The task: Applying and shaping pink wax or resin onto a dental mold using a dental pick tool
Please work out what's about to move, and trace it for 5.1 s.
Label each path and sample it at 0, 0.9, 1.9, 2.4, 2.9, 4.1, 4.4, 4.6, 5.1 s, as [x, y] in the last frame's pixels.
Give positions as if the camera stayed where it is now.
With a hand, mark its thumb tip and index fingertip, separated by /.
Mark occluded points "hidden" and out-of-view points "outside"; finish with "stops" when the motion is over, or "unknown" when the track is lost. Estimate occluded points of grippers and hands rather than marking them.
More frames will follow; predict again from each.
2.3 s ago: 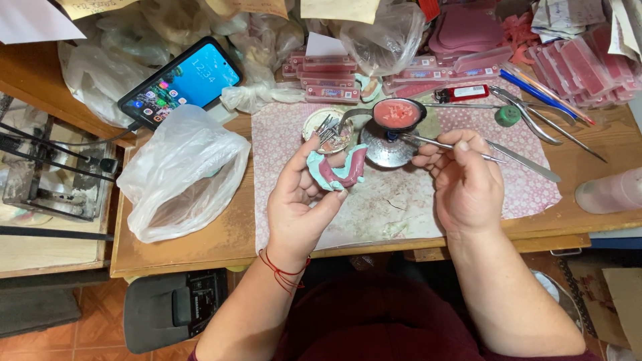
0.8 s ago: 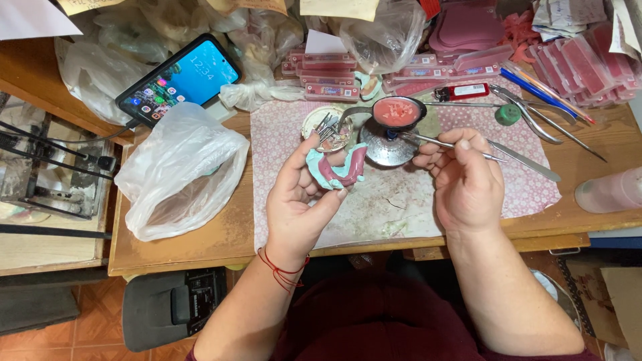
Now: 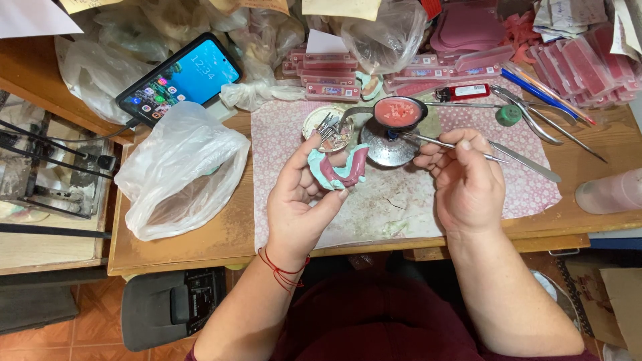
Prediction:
metal dental wax tool: [452, 147] [451, 148] [457, 144] [457, 144] [458, 146] [431, 177] [428, 185] [430, 181] [434, 182]
left hand: [346, 193]/[317, 139] [345, 193]/[315, 138] [346, 194]/[317, 140] [347, 194]/[317, 141] [346, 194]/[317, 141] [352, 196]/[330, 142] stops
right hand: [464, 145]/[448, 139] [463, 146]/[447, 140] [475, 143]/[457, 136] [475, 143]/[457, 137] [474, 143]/[456, 137] [446, 183]/[428, 176] [439, 190]/[422, 182] [440, 187]/[424, 178] [447, 189]/[431, 181]

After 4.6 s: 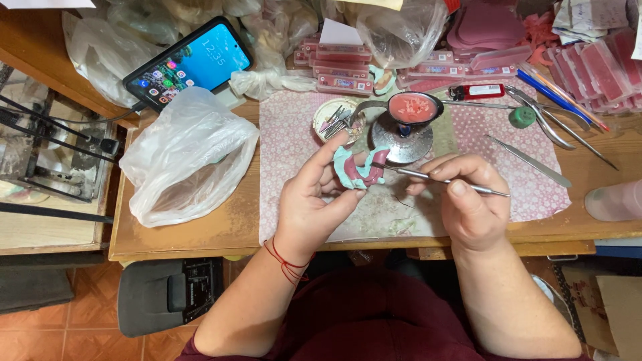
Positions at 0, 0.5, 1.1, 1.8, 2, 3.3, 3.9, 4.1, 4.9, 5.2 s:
metal dental wax tool: [443, 180] [448, 182] [478, 133] [473, 140] [477, 159] [444, 188] [475, 155] [475, 137] [477, 139] [453, 172]
right hand: [454, 187]/[437, 177] [461, 189]/[444, 180] [498, 130]/[479, 129] [491, 137]/[475, 135] [494, 157]/[474, 154] [454, 194]/[447, 187] [483, 155]/[471, 154] [494, 133]/[478, 131] [498, 139]/[483, 139] [472, 168]/[458, 164]

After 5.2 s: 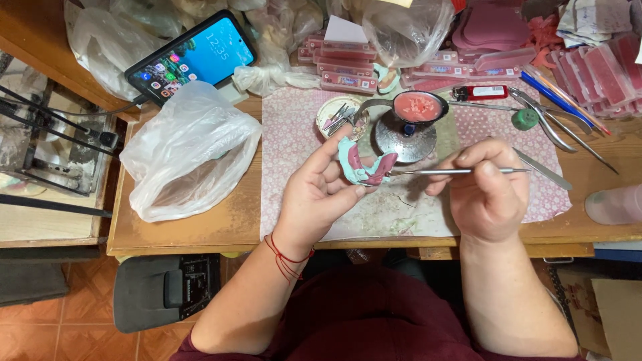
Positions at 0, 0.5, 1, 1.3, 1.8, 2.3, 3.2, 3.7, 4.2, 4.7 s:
metal dental wax tool: [459, 171] [459, 176] [459, 172] [460, 174] [480, 135] [481, 138] [484, 139] [447, 193] stops
left hand: [364, 191]/[349, 131] [364, 190]/[351, 132] [364, 192]/[350, 132] [364, 192]/[353, 132] [369, 199]/[349, 156] [370, 200]/[345, 165] [375, 201]/[345, 171] [375, 198]/[343, 175] stops
right hand: [479, 168]/[464, 164] [476, 173]/[465, 166] [479, 170]/[463, 166] [477, 174]/[462, 170] [502, 131]/[485, 131] [503, 134]/[487, 135] [510, 141]/[492, 137] [464, 202]/[449, 192] stops

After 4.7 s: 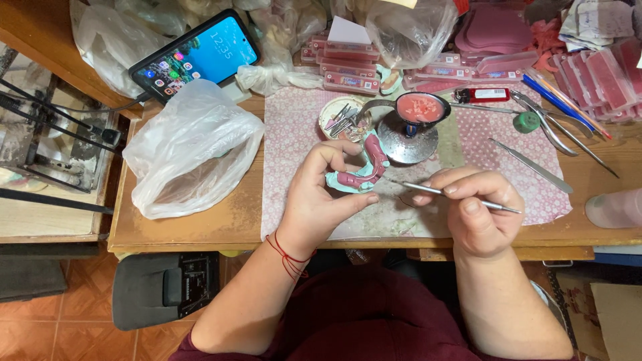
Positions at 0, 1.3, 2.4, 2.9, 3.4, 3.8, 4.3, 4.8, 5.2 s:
metal dental wax tool: [449, 195] [487, 138] [480, 141] [481, 141] [480, 143] [456, 181] [442, 191] [451, 186] [452, 187]
left hand: [375, 198]/[342, 175] [371, 197]/[342, 125] [366, 199]/[356, 128] [370, 201]/[357, 127] [370, 202]/[354, 128] [368, 199]/[358, 129] [365, 197]/[357, 127] stops
right hand: [465, 204]/[451, 194] [517, 137]/[495, 136] [509, 137]/[484, 137] [504, 138]/[485, 140] [506, 138]/[485, 140] [479, 183]/[457, 178] [459, 197]/[444, 189] [465, 191]/[454, 183] [467, 190]/[456, 183]

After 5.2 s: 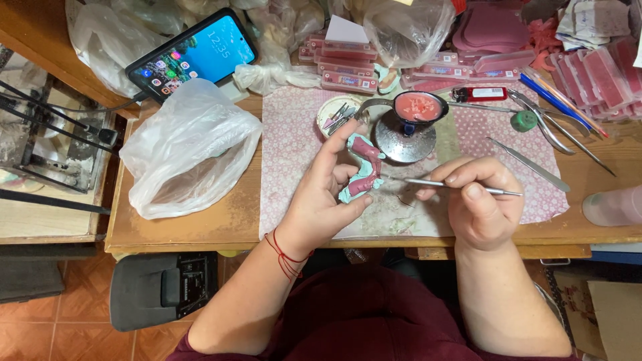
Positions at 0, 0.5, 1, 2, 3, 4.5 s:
metal dental wax tool: [451, 187] [451, 185] [485, 137] [478, 142] [447, 186] [445, 197]
right hand: [466, 190]/[455, 183] [466, 190]/[456, 182] [519, 136]/[486, 130] [499, 136]/[480, 137] [458, 192]/[443, 185] [457, 203]/[442, 197]

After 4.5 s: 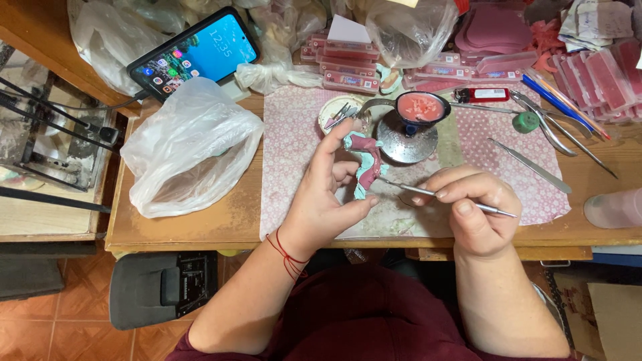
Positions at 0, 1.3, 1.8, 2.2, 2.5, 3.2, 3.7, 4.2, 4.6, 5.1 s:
metal dental wax tool: [446, 197] [499, 151] [462, 143] [453, 141] [452, 142] [455, 143] [457, 144] [508, 150] [510, 99] [505, 92]
left hand: [376, 199]/[354, 124] [374, 195]/[338, 122] [374, 197]/[341, 122] [375, 197]/[340, 122] [375, 197]/[339, 122] [376, 198]/[340, 123] [377, 199]/[341, 123] stops
right hand: [459, 203]/[443, 196] [522, 143]/[496, 147] [472, 141]/[456, 134] [465, 141]/[451, 136] [463, 142]/[449, 136] [464, 143]/[451, 136] [468, 145]/[453, 137] [529, 147]/[513, 145] [521, 84]/[514, 85] [515, 76]/[508, 72]

